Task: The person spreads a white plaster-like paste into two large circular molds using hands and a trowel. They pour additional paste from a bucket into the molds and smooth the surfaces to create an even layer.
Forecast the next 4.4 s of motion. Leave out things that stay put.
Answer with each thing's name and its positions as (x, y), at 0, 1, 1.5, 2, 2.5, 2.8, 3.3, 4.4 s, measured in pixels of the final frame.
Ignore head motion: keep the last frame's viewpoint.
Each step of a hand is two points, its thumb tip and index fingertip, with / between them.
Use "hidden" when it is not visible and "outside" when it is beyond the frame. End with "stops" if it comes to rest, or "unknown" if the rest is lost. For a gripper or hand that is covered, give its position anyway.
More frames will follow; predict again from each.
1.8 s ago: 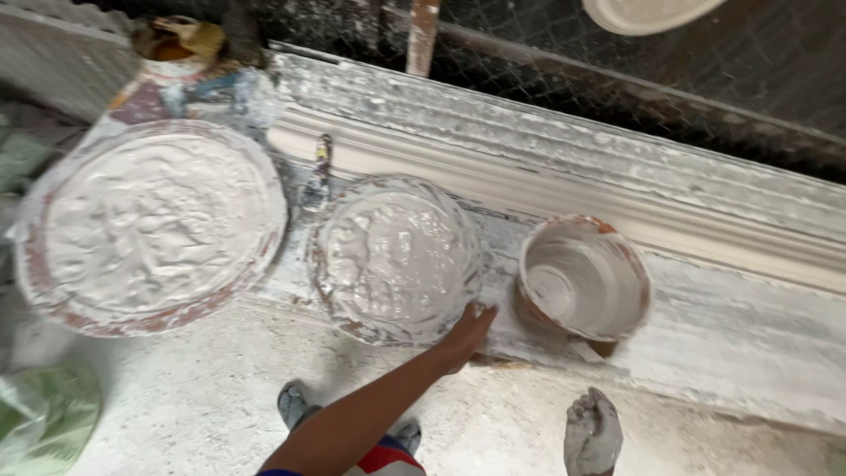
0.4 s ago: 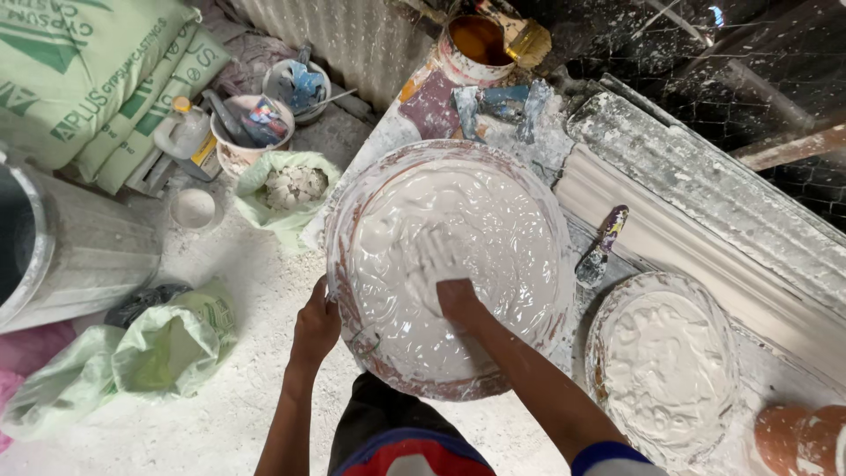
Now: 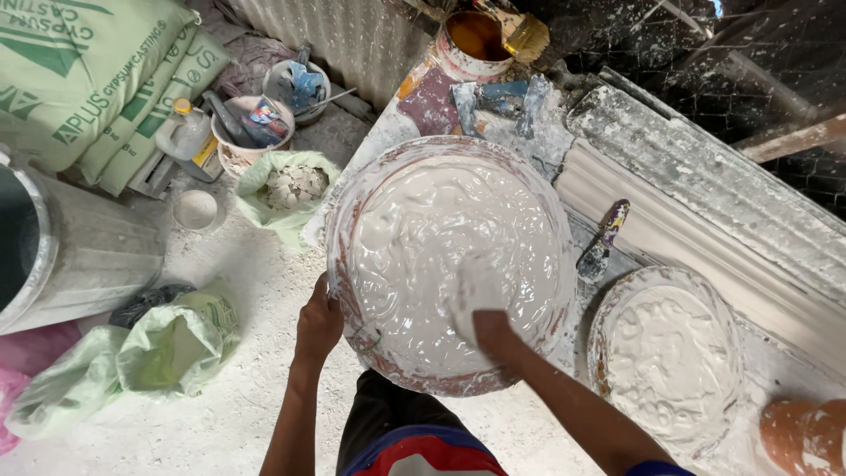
left hand: (331, 297)/(329, 269) (331, 299)/(329, 272) (333, 298)/(333, 276) (332, 296)/(335, 276) (333, 299)/(335, 278) (333, 297)/(335, 280) (337, 299)/(340, 280) (317, 294)/(331, 296)
right hand: (449, 289)/(468, 262) (365, 292)/(374, 248) (351, 195)/(350, 175) (416, 178)/(414, 176) (376, 210)/(387, 181) (423, 173)/(452, 141) (527, 231)/(572, 232) (558, 304)/(569, 292)

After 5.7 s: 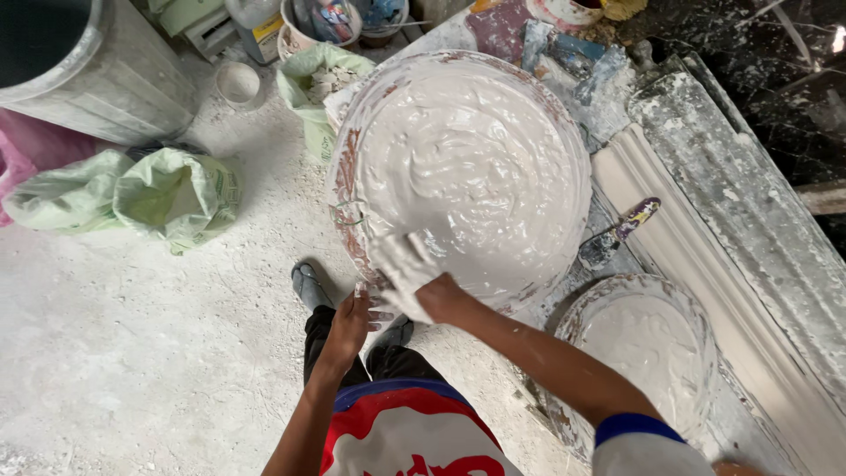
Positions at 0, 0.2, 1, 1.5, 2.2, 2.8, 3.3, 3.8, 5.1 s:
left hand: (362, 289)/(370, 290) (358, 289)/(366, 289) (342, 286)/(357, 284) (358, 278)/(362, 269) (364, 279)/(370, 269) (363, 279)/(371, 266) (361, 276)/(370, 269) (362, 276)/(370, 280) (297, 227)/(308, 229)
right hand: (388, 295)/(381, 243) (432, 280)/(437, 234) (365, 245)/(367, 205) (366, 234)/(365, 207) (371, 246)/(380, 202) (451, 255)/(476, 215) (448, 199)/(447, 199) (490, 191)/(488, 191) (433, 116)/(418, 122)

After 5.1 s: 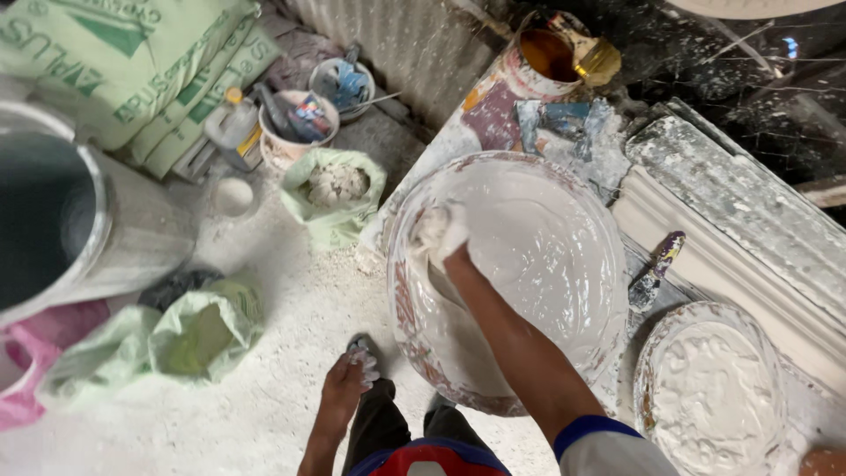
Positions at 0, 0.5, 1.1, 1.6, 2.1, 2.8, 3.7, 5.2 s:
purple plastic scraper: (493, 118) (493, 118) (506, 109) (588, 106) (719, 384) (757, 414) (704, 358) (733, 364)
left hand: (358, 355)/(366, 350) (432, 164)/(427, 147) (471, 111)/(451, 109) (506, 144)/(512, 109) (620, 405)/(610, 366) (650, 428)/(642, 393) (612, 374)/(607, 343) (643, 368)/(650, 351)
right hand: (449, 202)/(438, 214) (531, 289)/(525, 296) (666, 438)/(675, 432) (710, 406)/(706, 385) (638, 411)/(634, 366) (679, 352)/(681, 350) (646, 435)/(679, 416) (735, 402)/(719, 412)

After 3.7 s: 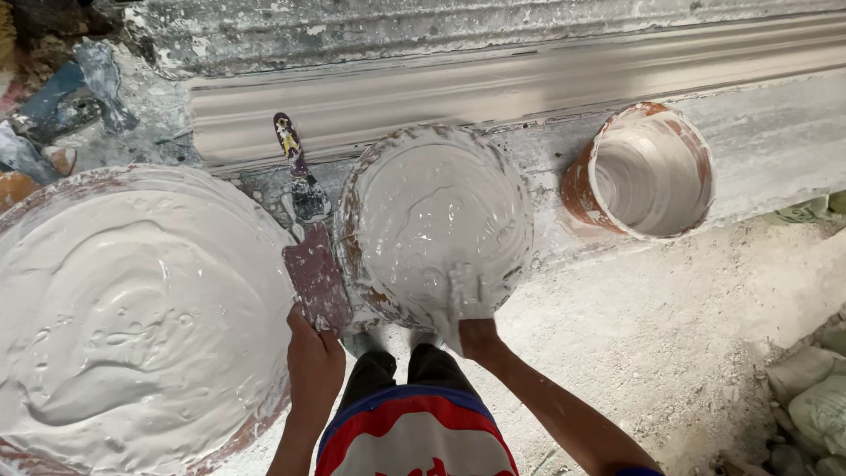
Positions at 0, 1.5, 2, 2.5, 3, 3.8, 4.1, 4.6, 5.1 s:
purple plastic scraper: (317, 278) (310, 277) (402, 262) (406, 250) (428, 262) (435, 256) (442, 281) (432, 273) (519, 292)
smaller round mold: (435, 227) (435, 227) (437, 218) (453, 218) (451, 220) (465, 230) (453, 225) (452, 234) (464, 237)
left hand: (324, 329)/(301, 305) (322, 311)/(320, 287) (407, 289)/(398, 271) (408, 277)/(399, 248) (412, 280)/(407, 260) (412, 291)/(407, 270) (428, 305)/(418, 287) (417, 298)/(408, 285) (505, 327)/(495, 303)
right hand: (434, 312)/(437, 276) (471, 217)/(470, 234) (521, 263)/(519, 277) (498, 305)/(493, 315) (494, 315)/(484, 318) (510, 318)/(497, 319) (484, 319)/(473, 321) (506, 309)/(497, 310) (493, 347)/(484, 345)

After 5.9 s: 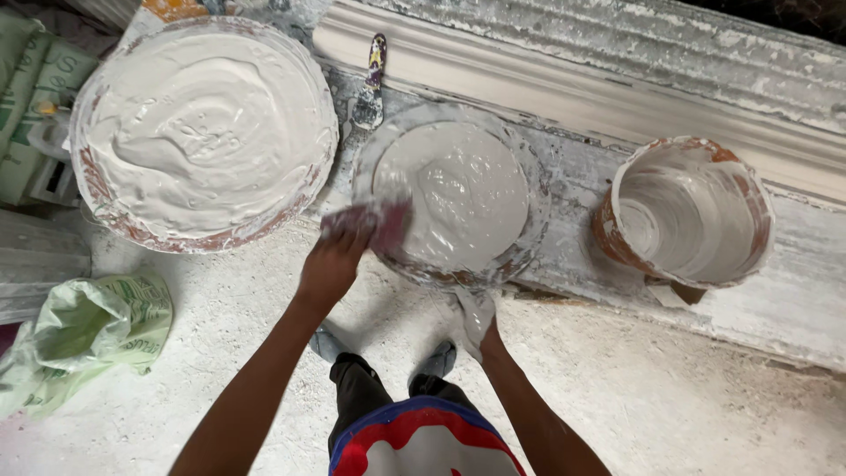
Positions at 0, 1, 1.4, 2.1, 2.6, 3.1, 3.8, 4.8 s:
purple plastic scraper: (371, 225) (421, 215) (456, 265) (326, 230) (318, 228) (331, 234) stops
left hand: (348, 252)/(365, 222) (396, 257)/(403, 230) (442, 298)/(437, 272) (329, 249)/(328, 232) (321, 253)/(319, 229) (331, 250)/(334, 236) (336, 252)/(341, 243) (333, 243)/(340, 240)
right hand: (459, 290)/(457, 289) (495, 272)/(487, 283) (457, 294)/(443, 296) (444, 250)/(452, 229) (404, 215)/(429, 195) (393, 213)/(426, 183) (380, 214)/(407, 204) (453, 184)/(476, 172)

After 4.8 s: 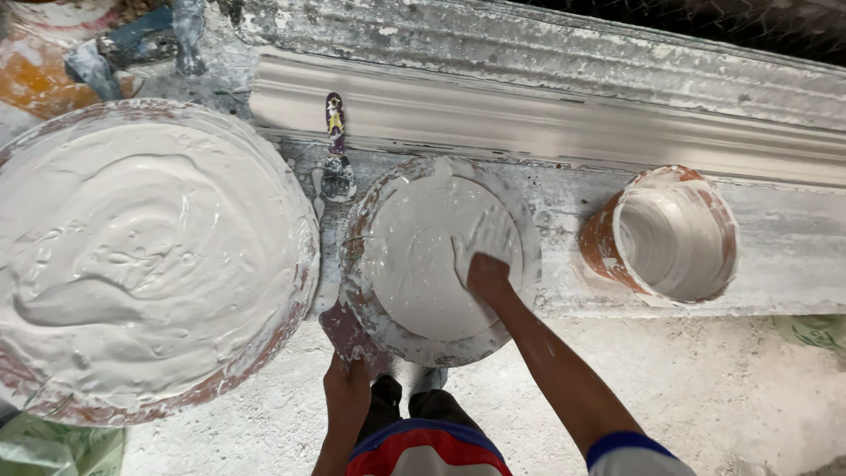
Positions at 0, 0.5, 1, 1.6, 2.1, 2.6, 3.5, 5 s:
purple plastic scraper: (353, 336) (342, 344) (344, 354) (362, 343) (367, 346) (370, 374) (493, 290) outside
large round mold: (143, 260) (143, 260) (143, 260) (143, 260) (143, 260) (143, 260) (143, 260) (150, 284)
left hand: (359, 354)/(361, 344) (345, 367)/(343, 353) (346, 374)/(344, 360) (365, 355)/(367, 345) (371, 362)/(374, 357) (383, 403)/(372, 382) (496, 318)/(496, 304) outside
right hand: (465, 249)/(484, 229) (477, 133)/(465, 150) (423, 188)/(455, 161) (478, 308)/(514, 289) (492, 235)/(489, 248) (447, 230)/(427, 232) (458, 197)/(438, 206) (309, 334)/(309, 345)

